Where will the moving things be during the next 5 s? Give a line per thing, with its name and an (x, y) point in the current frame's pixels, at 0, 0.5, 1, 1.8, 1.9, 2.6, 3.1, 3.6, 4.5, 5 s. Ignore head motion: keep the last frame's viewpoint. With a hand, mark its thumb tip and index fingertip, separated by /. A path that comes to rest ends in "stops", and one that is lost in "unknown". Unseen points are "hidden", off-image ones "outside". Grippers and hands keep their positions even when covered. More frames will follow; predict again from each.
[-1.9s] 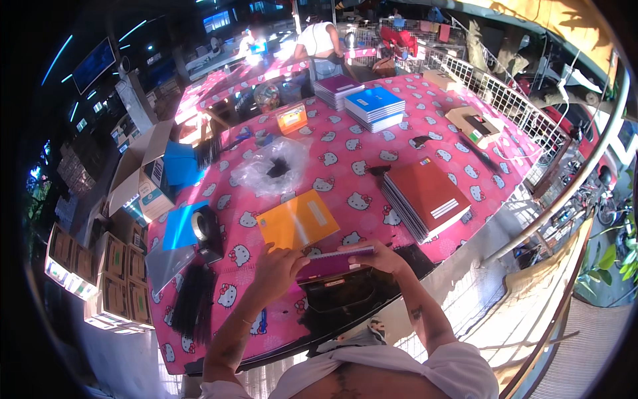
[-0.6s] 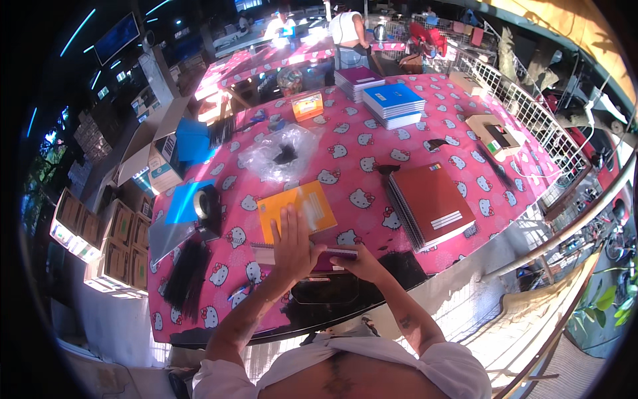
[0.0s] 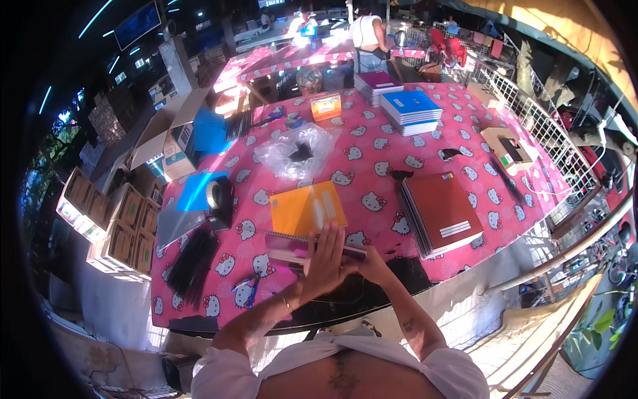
purple spiral notebook: (307, 253) (306, 253) (305, 253) (346, 264) (340, 262) (339, 268) (334, 263) (283, 188) (254, 203) (254, 203)
orange notebook: (308, 209) (308, 209) (308, 209) (308, 209) (308, 209) (308, 209) (308, 209) (310, 210) (314, 210) (333, 219)
blue-handled pliers: (250, 285) (250, 285) (250, 285) (250, 285) (254, 284) (283, 273) (273, 265) (229, 293) stops
left hand: (354, 270)/(334, 236) (364, 268)/(346, 232) (367, 280)/(352, 244) (254, 293)/(242, 276) (244, 290)/(237, 276) (272, 264)/(286, 265) (269, 275)/(272, 262) (246, 199)/(241, 190) (303, 237)/(299, 219) (295, 211)/(303, 197)
right hand: (341, 263)/(337, 249) (344, 261)/(339, 248) (345, 263)/(340, 250) (313, 294)/(306, 276) (307, 286)/(300, 268) (300, 250)/(301, 242) (306, 258)/(302, 242) (346, 173)/(354, 154) (335, 205)/(335, 205) (376, 216)/(383, 191)

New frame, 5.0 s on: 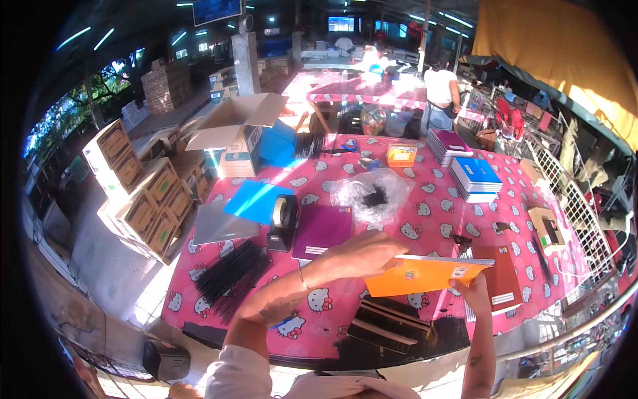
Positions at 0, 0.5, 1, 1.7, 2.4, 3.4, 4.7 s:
orange notebook: (427, 275) (441, 310) (435, 316) (386, 310) (396, 324) (394, 318) (403, 318)
black spiral binding coil: hidden hidden hidden hidden hidden (339, 289) (361, 288)
left hand: (395, 262)/(404, 250) (421, 292)/(423, 283) (404, 302)/(409, 295) (352, 309)/(335, 284) (255, 264)/(254, 254) (333, 293)/(330, 289) (369, 299)/(359, 271)
right hand: (451, 278)/(461, 256) (439, 318)/(443, 309) (430, 321)/(434, 312) (399, 324)/(417, 311) (357, 311)/(358, 295) (357, 295)/(358, 290) (375, 297)/(373, 294)

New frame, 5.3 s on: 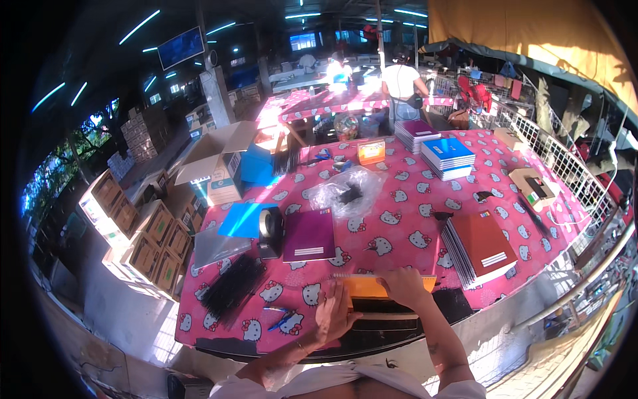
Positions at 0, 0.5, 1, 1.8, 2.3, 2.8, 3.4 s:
black spiral binding coil: (344, 276) (353, 271) (368, 273) (385, 280) (382, 274) stops
left hand: (361, 307)/(343, 281) (368, 308)/(350, 282) (374, 282)/(357, 252) (372, 286)/(369, 278) (387, 300)/(376, 272) (408, 299)/(399, 268) (422, 317)/(417, 284)
right hand: (378, 282)/(379, 275) (381, 282)/(380, 275) (382, 284)/(382, 278) (406, 293)/(402, 283) (407, 291)/(403, 282) (412, 291)/(409, 280) (412, 288)/(409, 281)

